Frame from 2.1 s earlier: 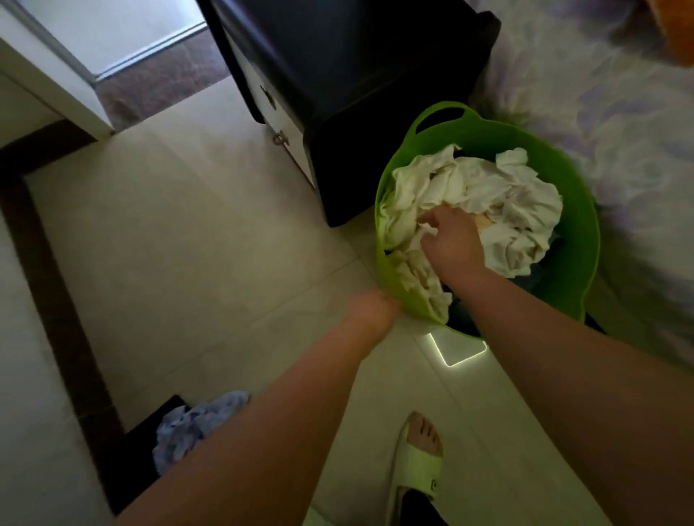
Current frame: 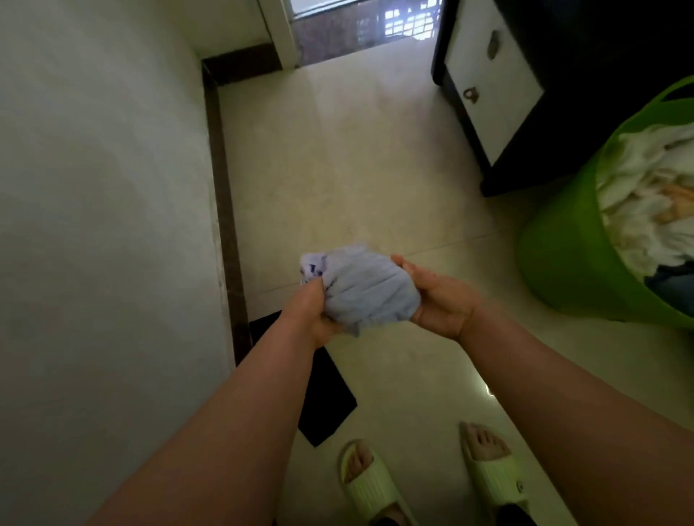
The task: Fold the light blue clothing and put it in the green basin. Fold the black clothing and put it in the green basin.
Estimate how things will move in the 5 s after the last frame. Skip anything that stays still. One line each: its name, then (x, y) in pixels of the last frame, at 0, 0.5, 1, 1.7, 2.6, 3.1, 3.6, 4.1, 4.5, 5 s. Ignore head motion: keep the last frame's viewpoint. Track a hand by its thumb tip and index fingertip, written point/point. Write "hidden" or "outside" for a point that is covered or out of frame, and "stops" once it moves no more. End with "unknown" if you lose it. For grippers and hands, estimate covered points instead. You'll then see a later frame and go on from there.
light blue garment: (361, 289) (628, 229) outside outside (677, 244) outside stops
black shorts: (318, 385) (318, 385) (318, 385) (318, 385) (318, 385) (318, 385) (318, 385) (318, 385) (269, 382) (543, 240)
left hand: (335, 268)/(357, 273) (616, 183)/(618, 198) outside outside/(670, 221) (644, 268)/(640, 257) (512, 264)/(516, 255) (299, 363)/(303, 357) (278, 391)/(277, 383) (276, 364)/(283, 386) (440, 269)/(431, 264)
right hand: (396, 266)/(376, 264) (630, 187)/(595, 205) outside outside (628, 287)/(619, 250) (563, 238)/(548, 218) (355, 355)/(347, 348) (305, 376)/(321, 363) (288, 377)/(297, 366) (485, 260)/(476, 265)

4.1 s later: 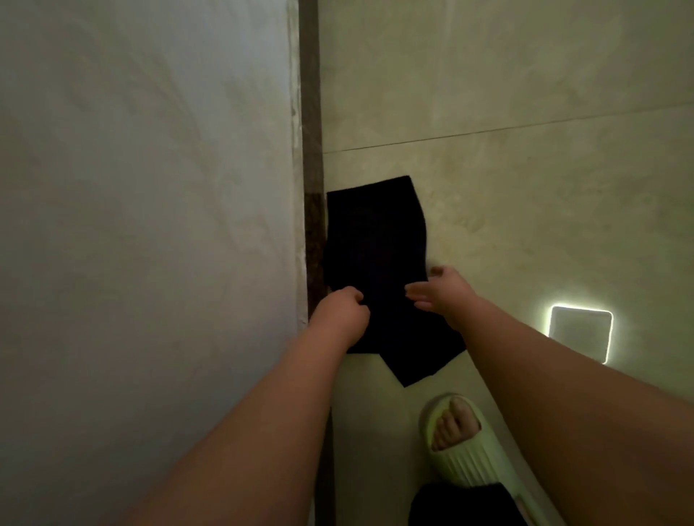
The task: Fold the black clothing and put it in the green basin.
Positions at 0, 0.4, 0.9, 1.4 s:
black shorts: (383, 277) (384, 273) outside hidden
left hand: (364, 302)/(360, 290) (377, 255)/(374, 296) outside unknown
right hand: (405, 288)/(427, 275) (400, 282)/(407, 268) unknown

